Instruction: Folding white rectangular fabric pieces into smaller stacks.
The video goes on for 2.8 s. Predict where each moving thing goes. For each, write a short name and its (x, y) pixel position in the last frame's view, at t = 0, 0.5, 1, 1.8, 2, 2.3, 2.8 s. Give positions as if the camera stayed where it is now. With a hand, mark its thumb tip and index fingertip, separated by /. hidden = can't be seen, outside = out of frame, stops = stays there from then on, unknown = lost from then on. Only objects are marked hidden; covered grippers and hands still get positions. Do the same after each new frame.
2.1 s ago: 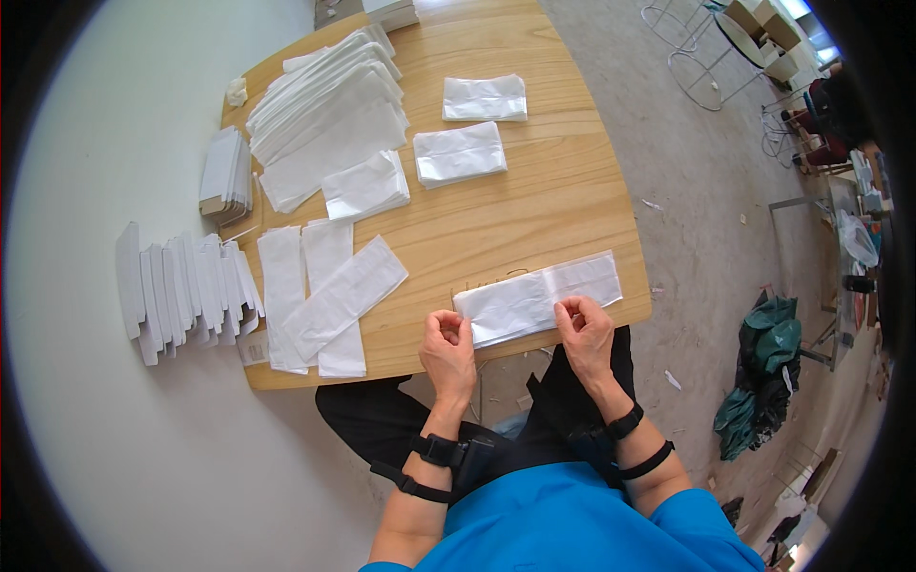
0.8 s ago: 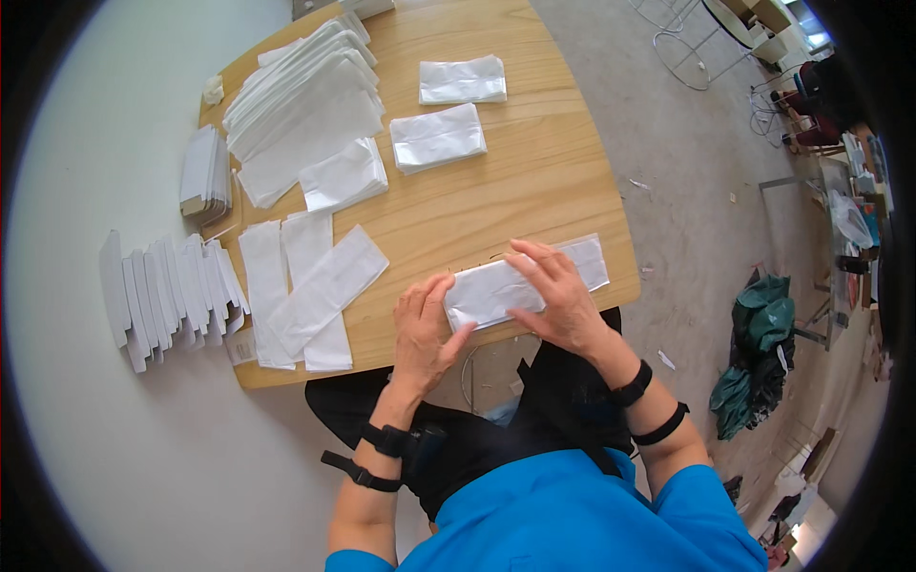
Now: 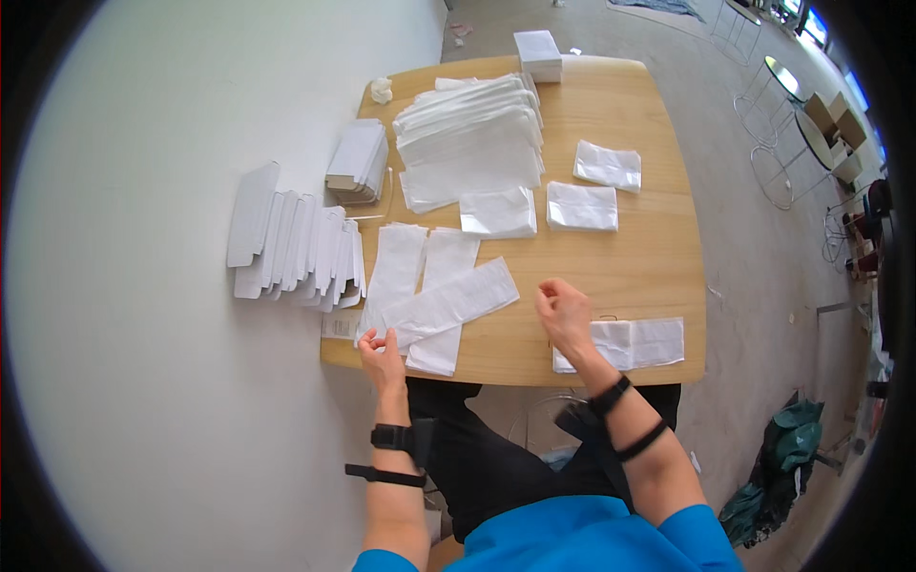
long white fabric strip: (449, 303) (451, 299) (442, 310) (539, 359) (545, 345) stops
left hand: (389, 329)/(375, 329) (440, 331)/(419, 318) (478, 363)/(510, 352) (475, 357)/(483, 340) (481, 343)/(479, 329) (487, 343)/(487, 337) (488, 339)/(486, 338)
right hand: (539, 291)/(542, 290) (512, 289)/(520, 290) (506, 311)/(513, 316) (621, 366)/(620, 360) (625, 351)/(624, 352) stops

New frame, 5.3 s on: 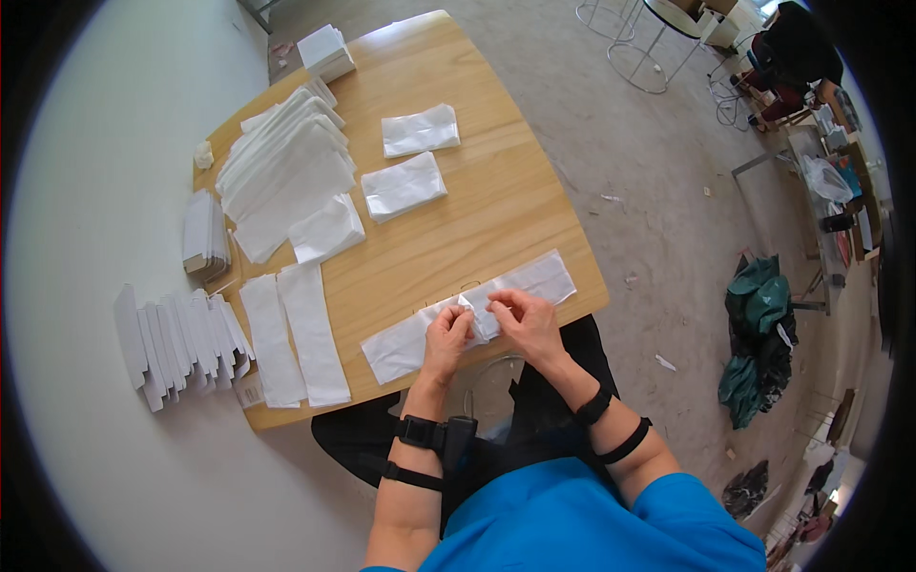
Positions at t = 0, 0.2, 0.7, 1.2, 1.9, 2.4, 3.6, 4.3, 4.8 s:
thin white fabric sheet, partly folded: (535, 282) (535, 282) (535, 282) (535, 282) (527, 287) (531, 289) (464, 320) stops
long white fabric strip: (426, 336) (427, 334) (404, 346) (382, 355) stops
left hand: (469, 309)/(471, 317) (471, 309)/(472, 317) (311, 376)/(319, 373) (459, 360)/(430, 296) (488, 317)/(486, 303) (501, 322)/(490, 287) (433, 322)/(403, 304) (422, 322)/(407, 312) (449, 317)/(452, 316)
right hand: (502, 303)/(501, 292) (522, 292)/(518, 274) (499, 307)/(492, 293) (492, 342)/(455, 293) (560, 278)/(571, 273) (570, 273)/(574, 265) (500, 299)/(509, 303) (507, 296)/(517, 299) (499, 291)/(497, 302)

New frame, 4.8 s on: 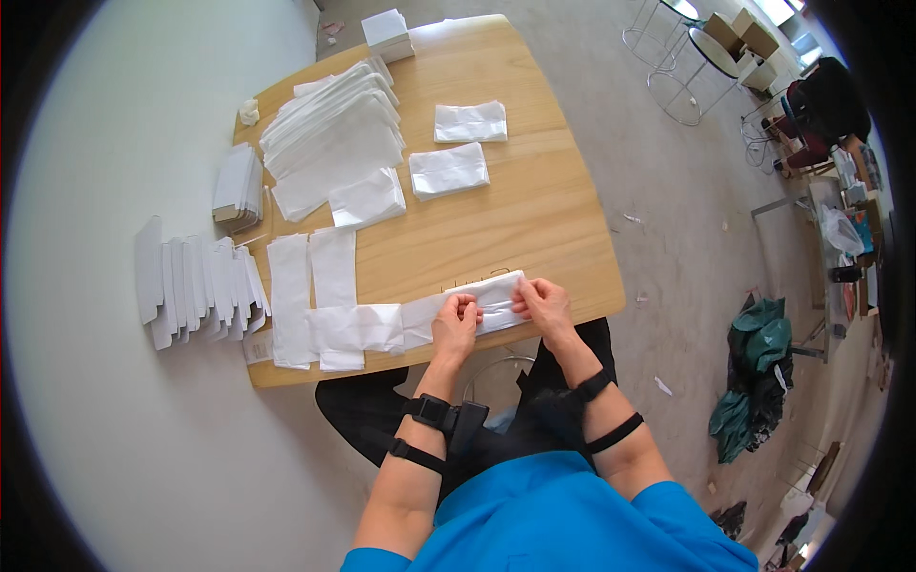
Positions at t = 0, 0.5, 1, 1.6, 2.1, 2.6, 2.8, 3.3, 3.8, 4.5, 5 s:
long white fabric strip: (396, 326) (396, 326) (400, 315) (376, 313) (486, 300) (458, 296) (390, 316) (405, 337) (411, 337) (416, 329) (379, 331)
left hand: (471, 300)/(474, 299) (467, 300)/(466, 296) (316, 337)/(303, 344) (401, 324)/(394, 328) (448, 336)/(397, 304) (454, 341)/(392, 315) (414, 354)/(388, 346) (374, 347)/(330, 353) (378, 359)/(364, 368) (389, 347)/(377, 348) (315, 359)/(319, 357)
right hand: (523, 281)/(519, 291) (527, 294)/(525, 289) (481, 341)/(476, 338) (440, 330)/(437, 324) (547, 277)/(539, 276) (458, 293)/(454, 287) (335, 363)/(337, 336) (485, 317)/(485, 312) (469, 306)/(462, 299) stops

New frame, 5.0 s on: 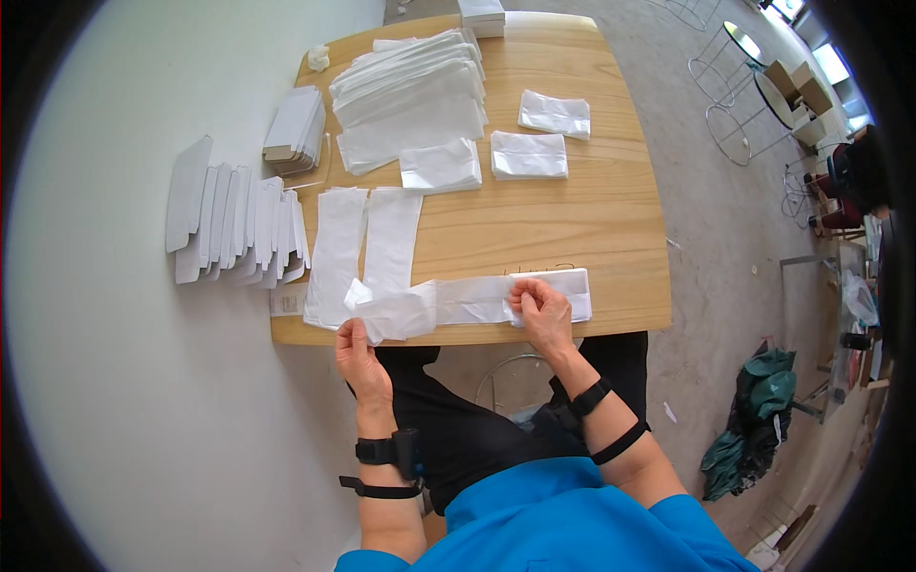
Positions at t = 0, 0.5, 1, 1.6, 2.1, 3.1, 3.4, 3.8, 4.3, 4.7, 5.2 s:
thin white fabric sheet, partly folded: (552, 295) (552, 295) (548, 295) (549, 293) (599, 292) (610, 293) (610, 293) (611, 293) (611, 295) (617, 289) (581, 279)
long white fabric strip: (424, 306) (480, 284) (443, 295) stops
left hand: (355, 323)/(358, 322) (445, 296)/(443, 298) (493, 327)/(497, 308) (485, 322)/(484, 307) (543, 321)/(546, 302) (560, 325)/(557, 295) (565, 326)/(558, 296) (571, 326)/(565, 295) (570, 309)/(575, 291) (570, 311)/(575, 286) (518, 282)/(513, 270)
right hand: (527, 293)/(518, 287) (552, 296)/(553, 286) (518, 303)/(525, 302) (522, 301)/(529, 303) (626, 289)/(623, 290) (624, 317)/(628, 308) (629, 311)/(632, 304) (632, 303)/(645, 297) (640, 303)/(647, 301) (644, 297)/(649, 294) (553, 303)/(559, 287)

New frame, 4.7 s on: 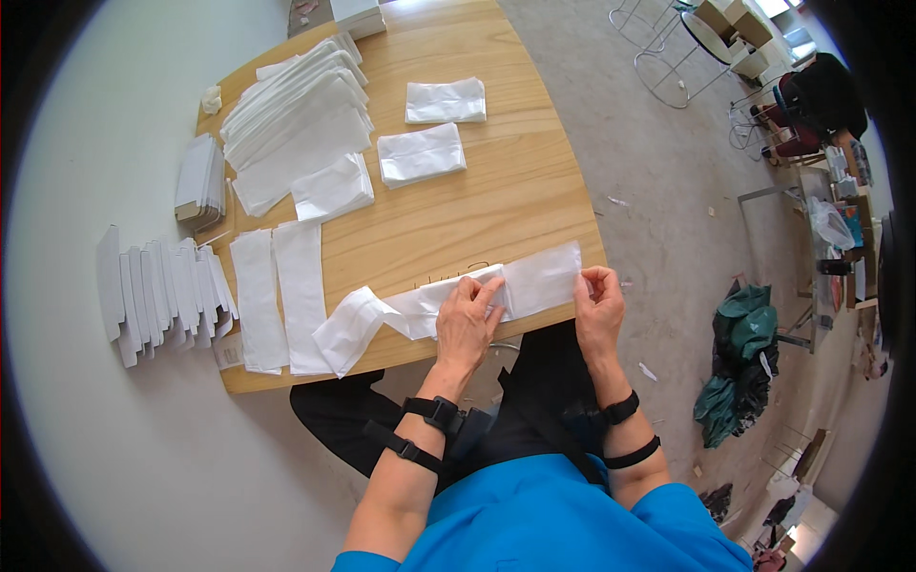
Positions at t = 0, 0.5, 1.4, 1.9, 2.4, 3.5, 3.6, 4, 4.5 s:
thin white fabric sheet, partly folded: (541, 279) (481, 289) (466, 299) (464, 301) (435, 325) stops
long white fabric strip: (372, 313) (372, 313) (372, 313) (372, 313) (372, 313) (479, 293) (490, 291) (484, 292) (397, 307)
left hand: (499, 308)/(498, 282) (429, 294)/(428, 279) (432, 297)/(414, 278) (439, 299)/(444, 294) (327, 397)/(323, 395) (409, 359)/(396, 319) (411, 353)/(406, 310) (420, 349)/(413, 308) (440, 348)/(354, 336)
right hand: (577, 279)/(583, 274) (469, 310)/(469, 294) (503, 284)/(513, 288) (496, 277)/(495, 276) (377, 367)/(364, 353) (544, 275)/(535, 278) (561, 273)/(552, 274) (550, 275)/(540, 272) (433, 309)/(416, 311)

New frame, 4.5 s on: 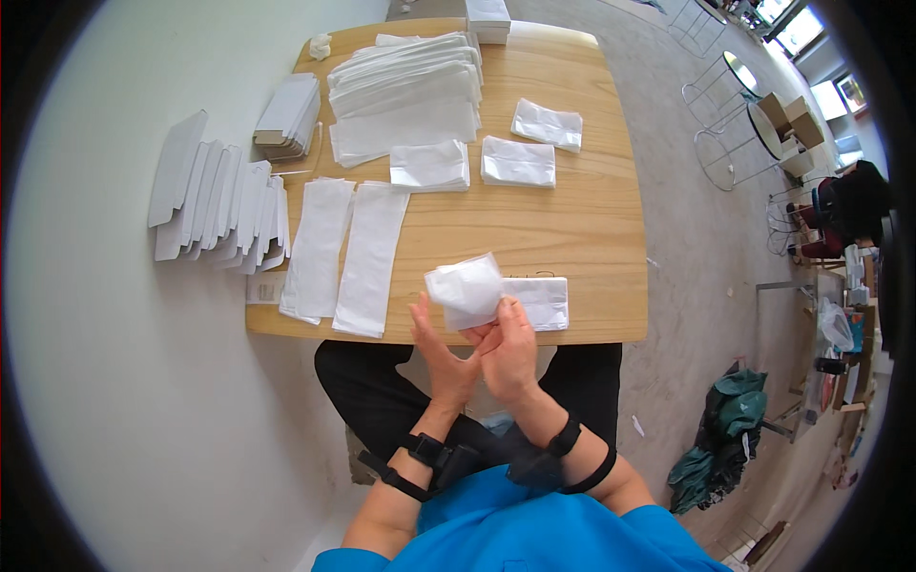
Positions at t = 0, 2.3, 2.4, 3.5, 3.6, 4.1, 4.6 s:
long white fabric strip: (467, 289) (513, 301) (513, 301) (536, 302) stops
left hand: (492, 339)/(414, 306) (474, 343)/(494, 307) (475, 343)/(496, 307) (473, 342)/(497, 311) (473, 343)/(496, 312) (469, 342)/(495, 312) (476, 337)/(473, 310)
right hand: (508, 297)/(491, 295) (575, 310)/(568, 308) (575, 310)/(568, 308) (603, 306)/(617, 294) (604, 299)/(622, 283) (555, 315)/(553, 298) (511, 303)/(501, 288)

